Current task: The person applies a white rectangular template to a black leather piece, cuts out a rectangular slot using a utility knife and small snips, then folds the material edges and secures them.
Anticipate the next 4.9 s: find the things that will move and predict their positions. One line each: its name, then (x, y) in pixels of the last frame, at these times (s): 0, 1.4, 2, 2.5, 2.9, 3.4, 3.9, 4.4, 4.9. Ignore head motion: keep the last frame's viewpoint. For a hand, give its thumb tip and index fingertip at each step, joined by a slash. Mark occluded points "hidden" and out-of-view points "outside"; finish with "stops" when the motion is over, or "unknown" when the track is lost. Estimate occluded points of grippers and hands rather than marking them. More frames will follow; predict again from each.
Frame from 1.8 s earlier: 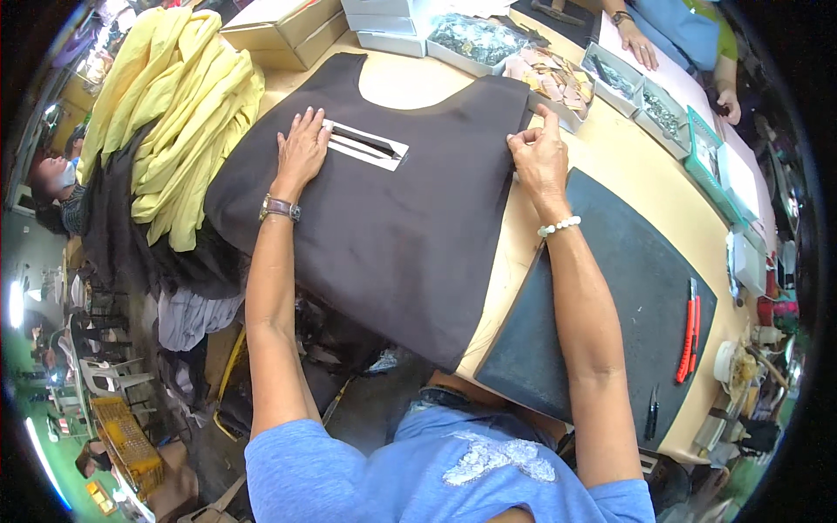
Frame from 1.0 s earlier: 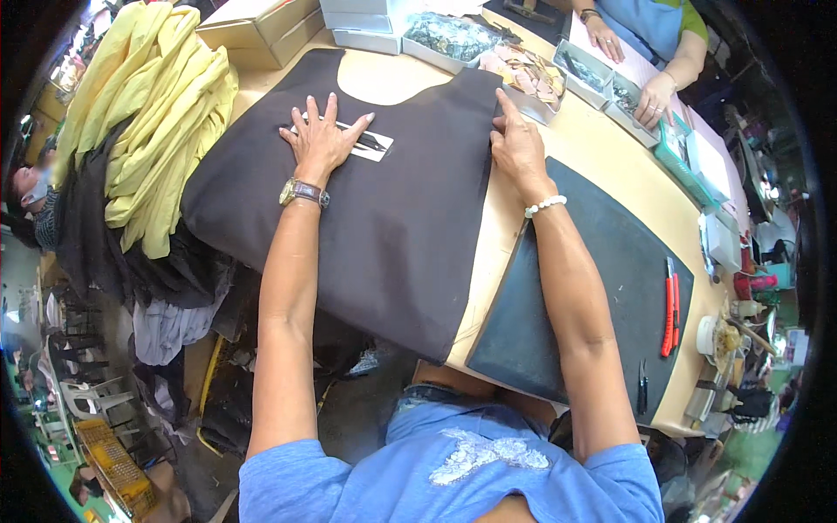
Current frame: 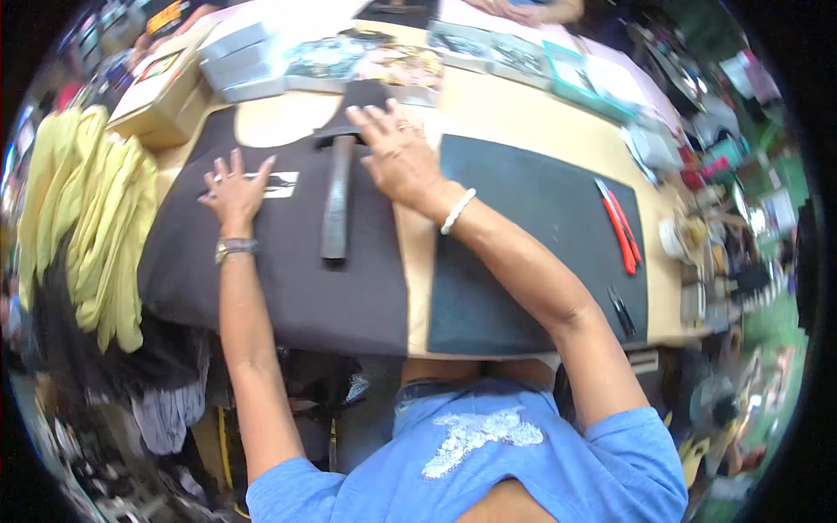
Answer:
dark leather piece with white rectangular template: hidden (684, 380) (433, 300) (560, 308) (507, 330) (290, 413) (312, 258) (487, 277) (479, 299)
small black snips: (620, 310) (620, 310) (620, 310) (620, 310) (620, 310) (620, 310) (620, 310) (620, 310) (639, 316)
left hand: (270, 162)/(230, 152) (491, 242)/(508, 212) (509, 336)/(527, 287) (562, 279)/(552, 281) (550, 288)/(546, 288) (394, 268)/(385, 270) (495, 217)/(480, 200) (520, 234)/(495, 189) (566, 335)/(552, 274)
right hand: (373, 157)/(358, 113) (696, 353)/(702, 344) (562, 241)/(507, 224) (538, 287)/(547, 244) (562, 294)/(553, 257) (434, 322)/(406, 317) (595, 267)/(566, 239) (586, 274)/(618, 239) (639, 309)/(642, 312)

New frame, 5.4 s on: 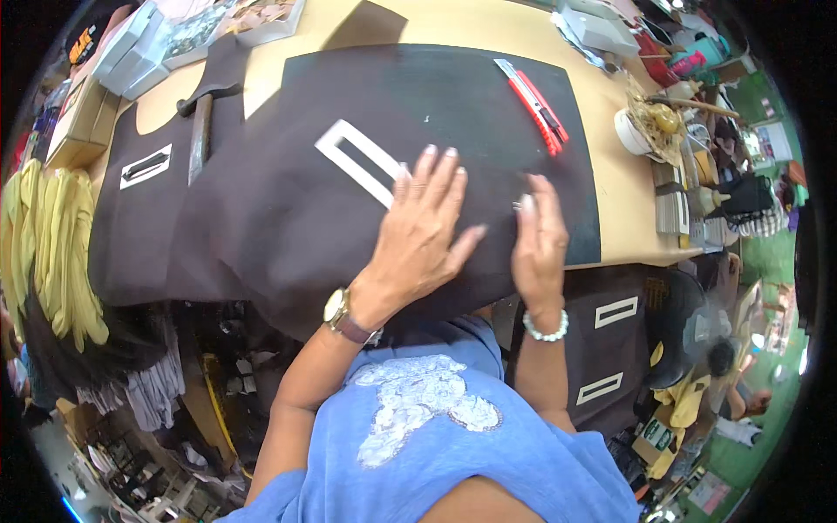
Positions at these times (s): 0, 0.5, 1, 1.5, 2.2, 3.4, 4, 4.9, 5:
dark leather piece with white rectangular template: (347, 216) (380, 219) (380, 217) (374, 213) (370, 214) (370, 223) (359, 218) (337, 209) (335, 205)
red utility knife: (535, 107) (535, 107) (538, 97) (442, 148) (437, 148) (448, 130) (443, 152) (568, 167) (569, 142)
left hand: (472, 230)/(456, 173) (388, 161)/(360, 108) (406, 150)/(387, 87) (428, 177)/(381, 84) stops
right hand: (529, 204)/(525, 191) (547, 166)/(568, 151) (547, 112)/(565, 116) (460, 173)/(447, 125) (459, 170)/(444, 126) (462, 137)/(448, 121) (483, 177)/(446, 134) (567, 192)/(562, 153) (569, 168)/(567, 140)

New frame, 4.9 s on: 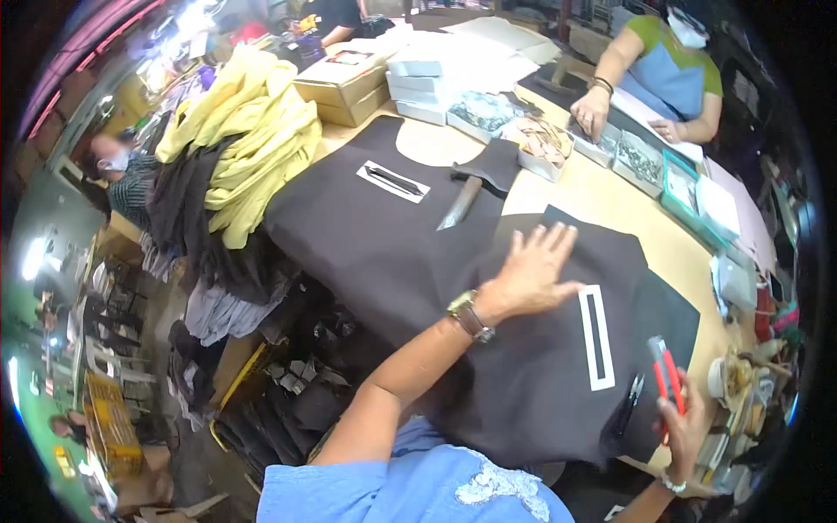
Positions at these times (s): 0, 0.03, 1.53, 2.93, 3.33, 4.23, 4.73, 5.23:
dark leather piece with white rectangular template: (523, 333) (522, 330) (523, 360) (541, 340) (522, 351) (556, 338) stops
red utility knife: (668, 382) (676, 365) (673, 342) stops
small black snips: (629, 404) (629, 404) (585, 400) (573, 353) (576, 368) (564, 367) (562, 368) (567, 399)
left hand: (581, 293)/(566, 230) (568, 279)/(549, 220) (510, 281)/(514, 284) (556, 324)/(553, 303) (563, 336)/(567, 320) (557, 336)/(560, 328) (554, 335)/(557, 327) (557, 329)/(560, 321)
right hand: (658, 398)/(668, 371) (667, 383)/(675, 363) (585, 403)/(590, 392) (579, 348)/(582, 354) (578, 357)/(582, 361) (571, 372)/(572, 371) (566, 373)/(570, 373) (571, 387)/(579, 375)

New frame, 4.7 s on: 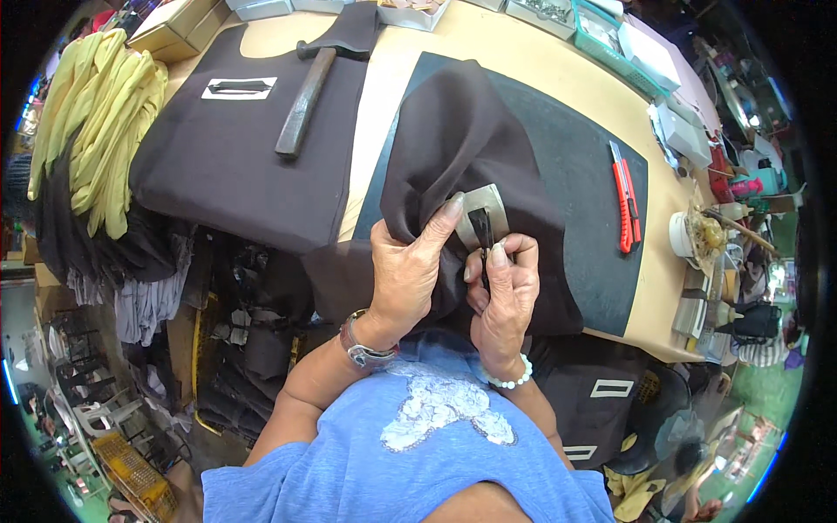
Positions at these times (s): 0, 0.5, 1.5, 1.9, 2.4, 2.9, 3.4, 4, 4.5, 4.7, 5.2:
dark leather piece with white rectangular template: (458, 203) (461, 209) (443, 238) (396, 189) (362, 274) (166, 245) (383, 214) (389, 224) (380, 229) stops
small black snips: (484, 242) (502, 281) (530, 184) (552, 246) (532, 263) (568, 213) (529, 268) (497, 258) (485, 255) (481, 259) (475, 280)
left hand: (454, 201)/(458, 189) (457, 192)/(461, 182) (484, 223)/(489, 195) (390, 125)/(334, 48) (391, 240)/(389, 212) (92, 182)/(82, 179) (484, 206)/(494, 193) (451, 200)/(455, 189) (446, 219)/(451, 208) (445, 225)/(450, 214) (440, 209)/(445, 199)
right hand: (490, 249)/(496, 247) (499, 267)/(508, 249) (513, 189)/(514, 176) (527, 257)/(531, 248) (528, 255)/(520, 229) (563, 217)/(562, 200) (532, 256)/(513, 231) (511, 243)/(500, 237) (496, 241)/(496, 235) (493, 243)/(496, 236) (491, 268)/(482, 260)

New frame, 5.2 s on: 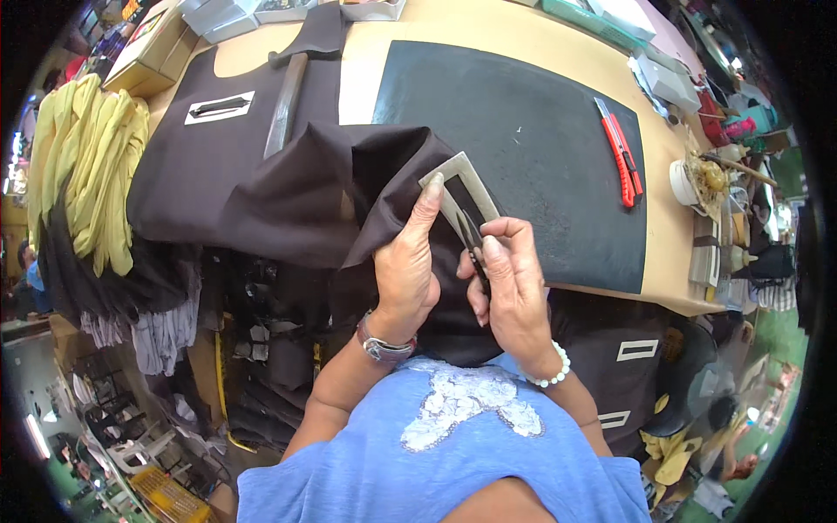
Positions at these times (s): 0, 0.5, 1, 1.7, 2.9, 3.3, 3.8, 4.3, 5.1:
dark leather piece with white rectangular template: (373, 216) (381, 219) (389, 216) (404, 208) (384, 209) (380, 218) (402, 240) (400, 238) (394, 232)
small black snips: (475, 251) (475, 239) (484, 227) hidden (599, 231) stops
left hand: (432, 188)/(436, 177) (441, 202)/(454, 194) (450, 199)/(460, 188) (458, 184)/(464, 173) (446, 171)/(457, 161) (424, 168)/(434, 156) (474, 231)/(479, 216) (457, 227)/(468, 218) (434, 204)/(429, 189)
right hand: (493, 239)/(483, 233) (489, 227)/(487, 219) (490, 224)/(497, 214) (563, 215)/(568, 191) (513, 155)/(507, 134) (518, 241)/(527, 200) (507, 239)/(513, 217) (518, 266)/(522, 238) (503, 231)/(519, 177)

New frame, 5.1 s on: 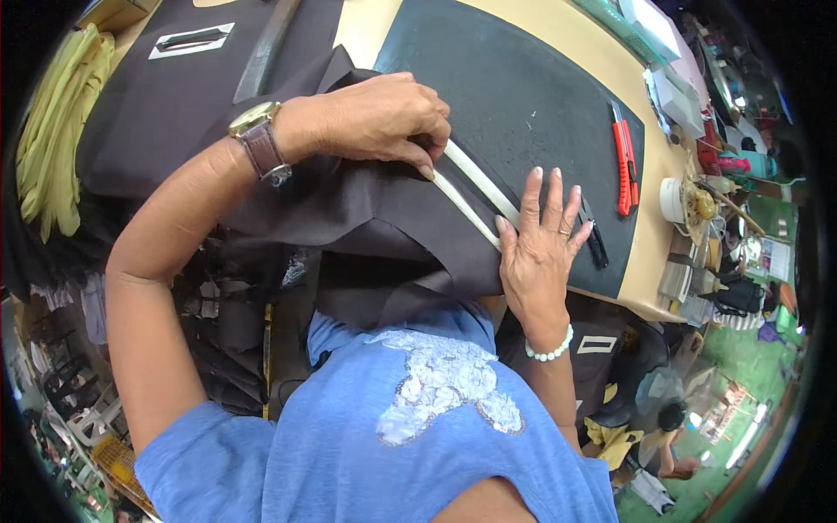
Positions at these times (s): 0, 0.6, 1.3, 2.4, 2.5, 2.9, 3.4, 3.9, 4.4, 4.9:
dark leather piece with white rectangular template: (379, 203) (369, 198) (372, 198) (365, 59) (375, 31) (429, 41) (470, 117) (376, 46) outside (467, 94)
left hand: (431, 177)/(427, 159) (412, 161)/(409, 129) (376, 197)/(394, 168) (249, 128)/(259, 96) (221, 70)/(238, 50) outside (292, 257)/(289, 194) outside (227, 106)/(249, 67) (427, 202)/(432, 159)
right hand: (499, 218)/(528, 165) (475, 187)/(499, 133) (422, 145)/(445, 68) outside outside (655, 27)/(639, 20) (639, 150)/(647, 130) (641, 11)/(637, 3) (644, 64)/(658, 52) (565, 153)/(574, 128)

